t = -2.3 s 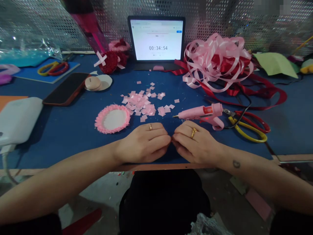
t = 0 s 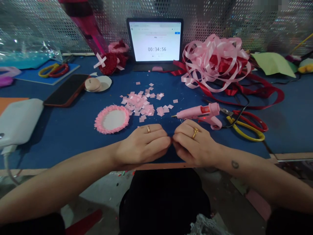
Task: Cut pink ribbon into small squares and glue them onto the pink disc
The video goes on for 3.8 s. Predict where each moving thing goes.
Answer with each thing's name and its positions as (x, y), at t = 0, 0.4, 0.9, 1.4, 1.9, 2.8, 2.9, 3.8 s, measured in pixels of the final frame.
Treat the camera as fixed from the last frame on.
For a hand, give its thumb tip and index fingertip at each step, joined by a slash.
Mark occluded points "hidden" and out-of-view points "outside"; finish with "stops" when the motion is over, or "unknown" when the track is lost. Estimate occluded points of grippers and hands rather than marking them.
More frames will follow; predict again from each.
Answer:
small pink ribbon piece: hidden (171, 138) (157, 126) (133, 108) (141, 107) (153, 108) (153, 109) (150, 115)
left hand: (167, 144)/(164, 149) (167, 139)/(168, 142) (153, 127)/(155, 130) (132, 114)/(125, 123) (132, 114)/(134, 110) (149, 111)/(154, 110) (151, 112)/(155, 111) (145, 107)/(149, 116)
right hand: (175, 141)/(174, 146) (176, 140)/(174, 143) (179, 138)/(172, 140) (181, 138)/(175, 141) stops

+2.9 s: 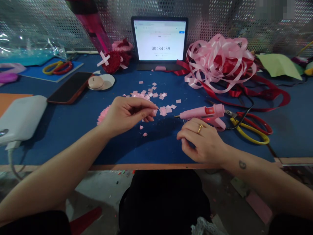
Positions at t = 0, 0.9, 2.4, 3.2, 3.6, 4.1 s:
small pink ribbon piece: (157, 108) (154, 114) (157, 132) (157, 132) hidden hidden
small pink ribbon piece: hidden hidden (164, 112) (173, 134) (174, 130) (173, 131)
left hand: (154, 112)/(158, 110) (149, 106)/(153, 115) (161, 114)/(160, 116) (169, 131)/(171, 135) (168, 146)/(170, 142) (169, 149)/(169, 144)
right hand: (184, 137)/(179, 140) (184, 137)/(178, 140) (179, 144)/(180, 144) (178, 134)/(178, 134) (181, 133)/(179, 135) (180, 139)/(178, 136)

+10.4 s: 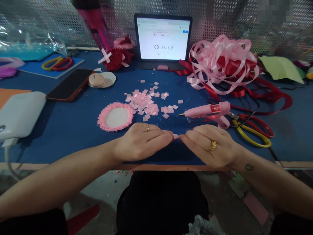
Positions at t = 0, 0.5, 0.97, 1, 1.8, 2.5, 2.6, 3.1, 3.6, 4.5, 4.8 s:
left hand: (166, 140)/(172, 141) (167, 142)/(171, 140) (168, 141)/(175, 139) (168, 141)/(175, 139) (171, 140)/(175, 139) (170, 142)/(174, 139) (170, 142)/(174, 140) (170, 140)/(177, 140) (172, 139)/(178, 138) (173, 141)/(169, 147) (173, 142)/(168, 148)
right hand: (188, 140)/(184, 142) (188, 143)/(182, 144) (181, 135)/(181, 133) (180, 135)/(180, 133) (183, 136)/(181, 138) (182, 137)/(180, 140) (182, 137)/(179, 141) (182, 136)/(179, 139) (181, 138)/(179, 142) stops

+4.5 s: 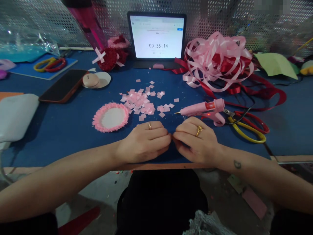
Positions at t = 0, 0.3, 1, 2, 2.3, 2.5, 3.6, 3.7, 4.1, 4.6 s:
right hand: (177, 138)/(174, 143) (175, 138)/(174, 142) (175, 141)/(176, 148) (172, 145)/(175, 148) (173, 143)/(175, 146) (173, 144)/(175, 146) (175, 145)/(175, 148) (177, 144)/(176, 148) (177, 142)/(176, 147) (177, 140)/(176, 147)

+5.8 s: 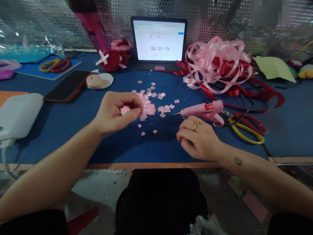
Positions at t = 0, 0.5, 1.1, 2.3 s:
small pink ribbon piece: hidden hidden (163, 95) (151, 133)
left hand: (140, 110)/(143, 116) (145, 110)/(136, 111) (153, 123)/(162, 97) (163, 119)/(162, 117)

